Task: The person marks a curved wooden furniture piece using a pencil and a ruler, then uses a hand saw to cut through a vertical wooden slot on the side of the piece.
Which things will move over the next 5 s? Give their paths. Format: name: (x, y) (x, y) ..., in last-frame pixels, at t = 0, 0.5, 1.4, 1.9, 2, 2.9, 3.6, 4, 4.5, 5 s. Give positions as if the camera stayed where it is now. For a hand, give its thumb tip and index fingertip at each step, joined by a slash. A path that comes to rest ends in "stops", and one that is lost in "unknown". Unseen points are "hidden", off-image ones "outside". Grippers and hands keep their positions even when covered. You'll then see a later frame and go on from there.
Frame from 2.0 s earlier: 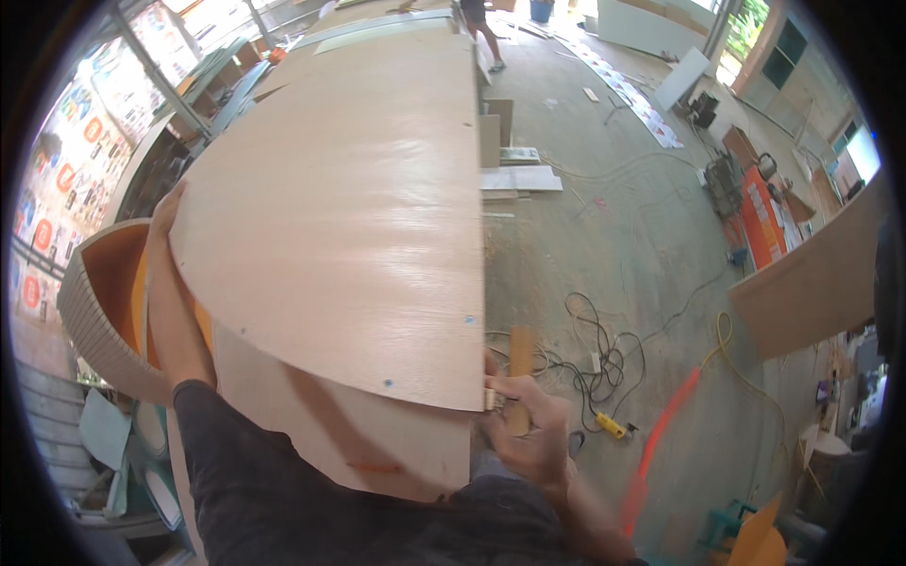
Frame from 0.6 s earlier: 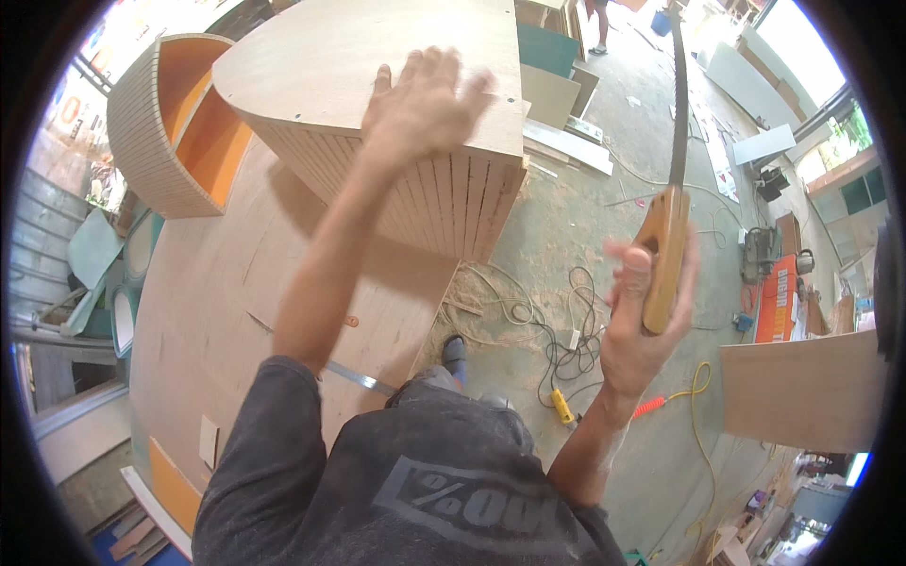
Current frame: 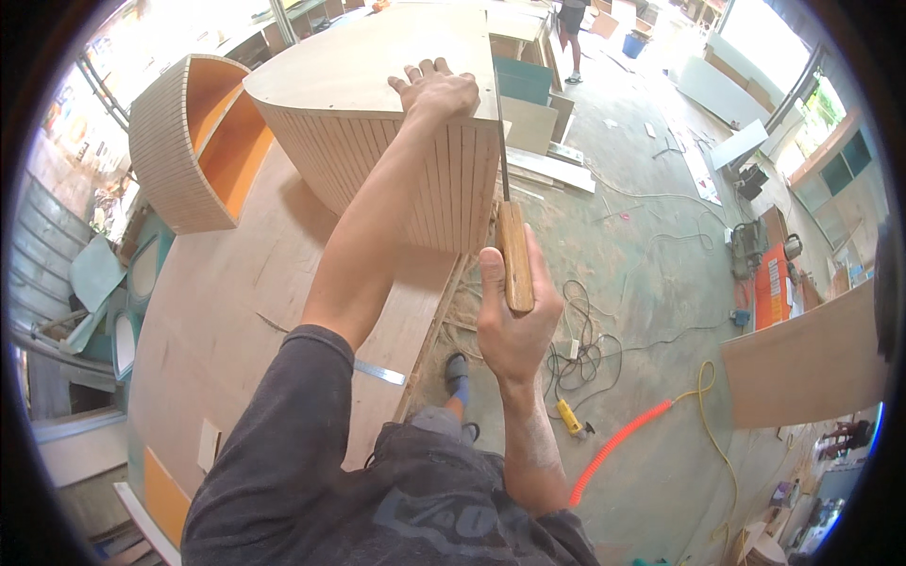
hand saw with wooden handle: (510, 215) (508, 177) (513, 181) (511, 175) (511, 221) (503, 194) (490, 252) (488, 296) (491, 194) (527, 178)
curved slatted wooden furniture piece: (382, 120) (388, 125) (398, 133) (391, 125) (394, 130) (393, 122) (379, 130) (377, 132) (398, 126) (415, 125)
right hand: (487, 250)/(528, 225) (494, 205)/(520, 181) (498, 200)/(511, 184) (499, 202)/(507, 191) (501, 246)/(507, 228) (489, 218)/(502, 203) (479, 266)/(500, 240) (474, 298)/(495, 270) (474, 217)/(496, 193) (512, 197)/(530, 179)

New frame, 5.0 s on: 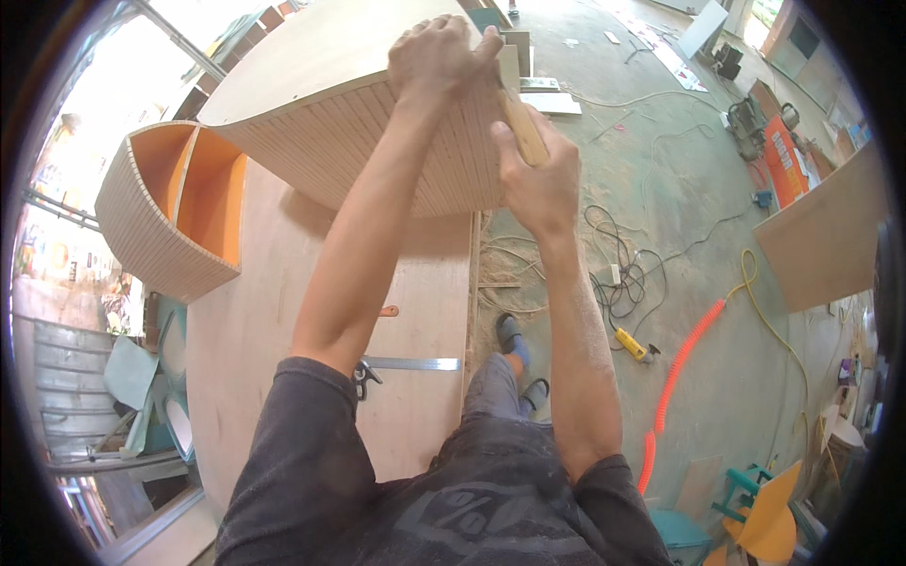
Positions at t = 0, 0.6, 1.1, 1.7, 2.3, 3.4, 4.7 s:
hand saw with wooden handle: (512, 105) (524, 136) (529, 172) (560, 261) (523, 142) (525, 123) (523, 172)
curved slatted wooden furniture piece: (368, 99) (367, 105) (360, 112) (357, 116) (373, 99) (380, 107) (366, 133)
left hand: (490, 34)/(454, 33) (492, 43)/(453, 38) (487, 45)/(450, 43) (471, 45)/(438, 48) (476, 46)/(445, 47) (497, 40)/(463, 40) (479, 37)/(444, 40)
right hand: (505, 131)/(517, 106) (523, 173)/(527, 158) (534, 199)/(539, 174) (551, 279)/(561, 234) (527, 186)/(532, 153) (522, 153)/(530, 125) (532, 213)/(538, 180)

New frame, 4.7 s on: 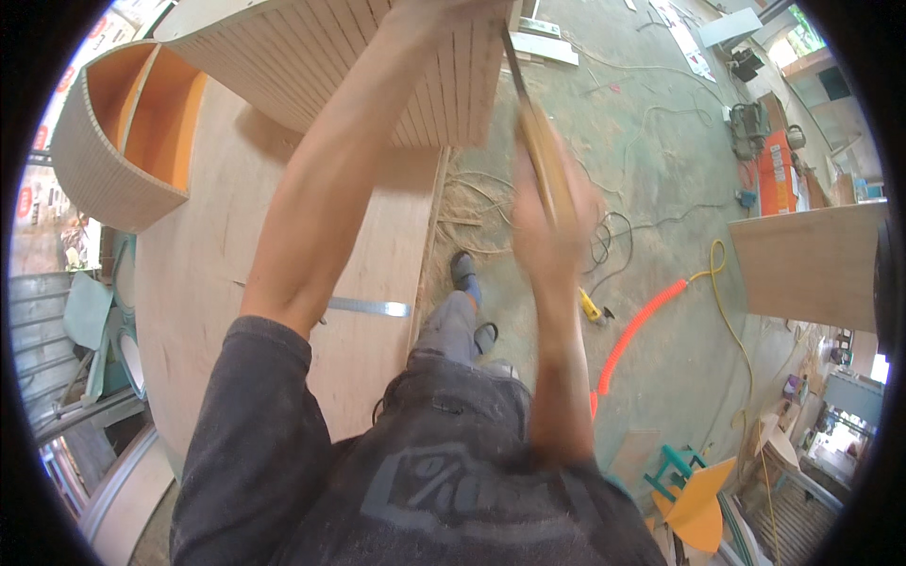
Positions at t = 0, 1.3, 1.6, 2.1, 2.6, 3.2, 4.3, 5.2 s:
hand saw with wooden handle: (531, 116) (533, 202) (540, 85) (537, 81) (531, 86) (529, 141) (543, 227) (523, 156)
curved slatted wooden furniture piece: (347, 40) (343, 58) (371, 40) (369, 46) (369, 34) (367, 44) (358, 48) (367, 38)
right hand: (530, 166)/(545, 129) (526, 219)/(544, 177) (527, 113)/(535, 86) (525, 107)/(538, 78) (517, 110)/(527, 78) (523, 185)/(539, 148) (531, 259)/(552, 211) (519, 193)/(534, 153)

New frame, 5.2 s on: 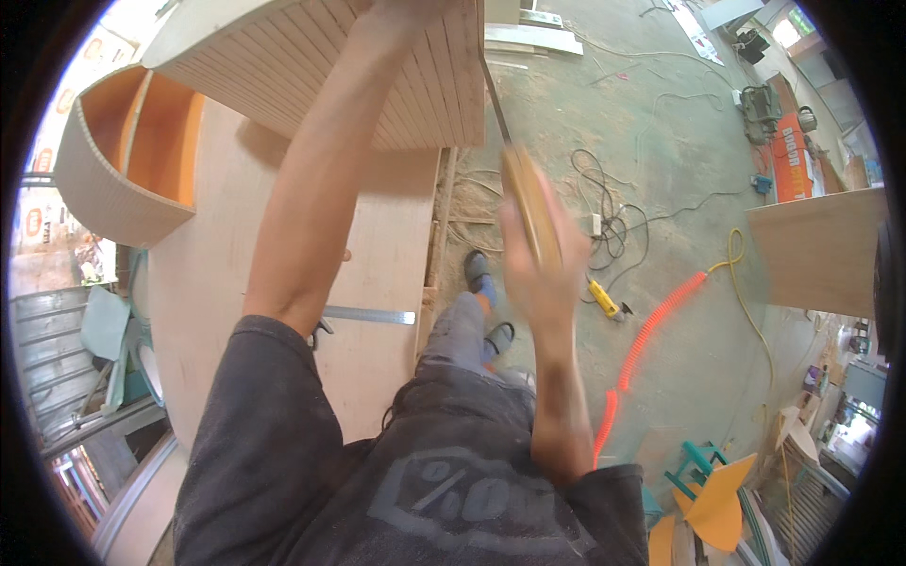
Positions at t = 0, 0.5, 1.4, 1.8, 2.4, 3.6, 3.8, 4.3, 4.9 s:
hand saw with wooden handle: (514, 156) (510, 181) (500, 137) (509, 84) (494, 101) (510, 196) (507, 121) (503, 110) (510, 106)
curved slatted wooden furniture piece: (326, 42) (316, 55) (311, 56) (327, 57) (325, 42) (309, 82) (323, 82) stops
right hand: (512, 200)/(527, 151) (514, 216)/(531, 171) (508, 197)/(526, 151) (501, 118)/(511, 92) (491, 147)/(500, 109) (512, 248)/(524, 200) (517, 187)/(528, 146) (510, 169)/(517, 132) (502, 142)/(513, 109)

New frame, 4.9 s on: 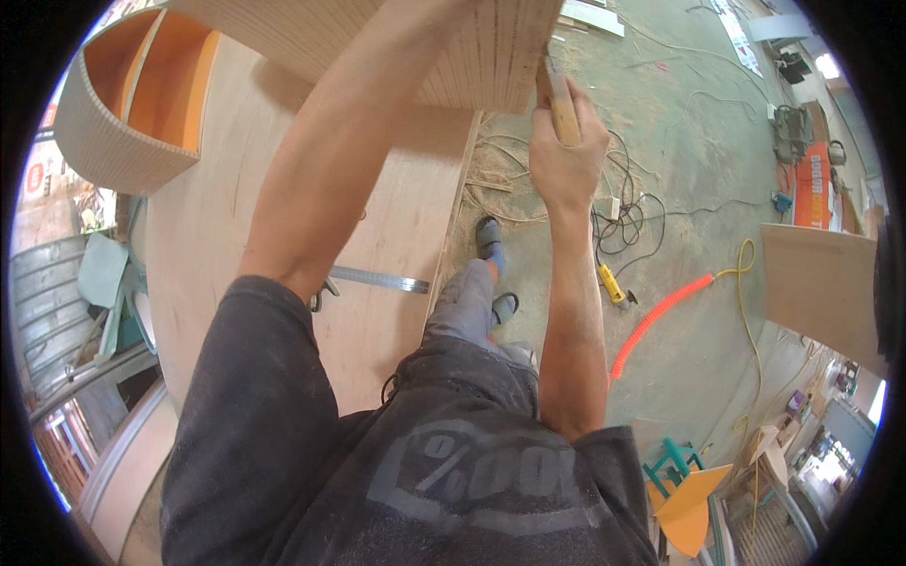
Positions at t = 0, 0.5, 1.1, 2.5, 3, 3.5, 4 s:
hand saw with wooden handle: (556, 82) (556, 95) (549, 135) (539, 113) (533, 107) (547, 119) (536, 119)
curved slatted wooden furniture piece: (361, 28) (368, 15) outside outside outside outside outside
right hand: (545, 119)/(558, 85) (547, 127)/(556, 90) (545, 192)/(562, 147) (534, 140)/(546, 105) (540, 148)/(549, 117) (550, 172)/(562, 137) (526, 172)/(546, 139)

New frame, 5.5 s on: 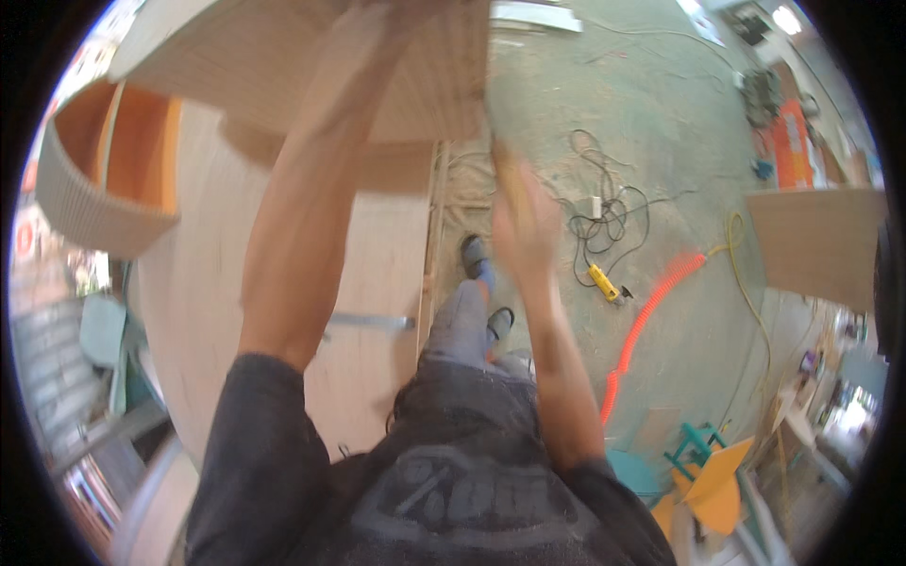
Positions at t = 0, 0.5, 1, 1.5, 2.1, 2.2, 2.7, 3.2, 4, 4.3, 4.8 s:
hand saw with wooden handle: (503, 153) (496, 185) (511, 210) (513, 206) (492, 126) (489, 127) (507, 112) (504, 122) (513, 255) (486, 135) (483, 133)
curved slatted wooden furniture piece: (311, 50) (277, 65) outside outside outside outside outside outside (211, 10) outside (267, 4)
right hand: (504, 206)/(516, 169) (511, 236)/(521, 190) (511, 251)/(523, 201) (506, 236)/(513, 195) (496, 157)/(502, 123) (481, 141)/(486, 111) (488, 130)/(494, 102) (501, 145)/(498, 111) (510, 284)/(512, 248) (489, 158)/(497, 121) (486, 165)/(496, 124)

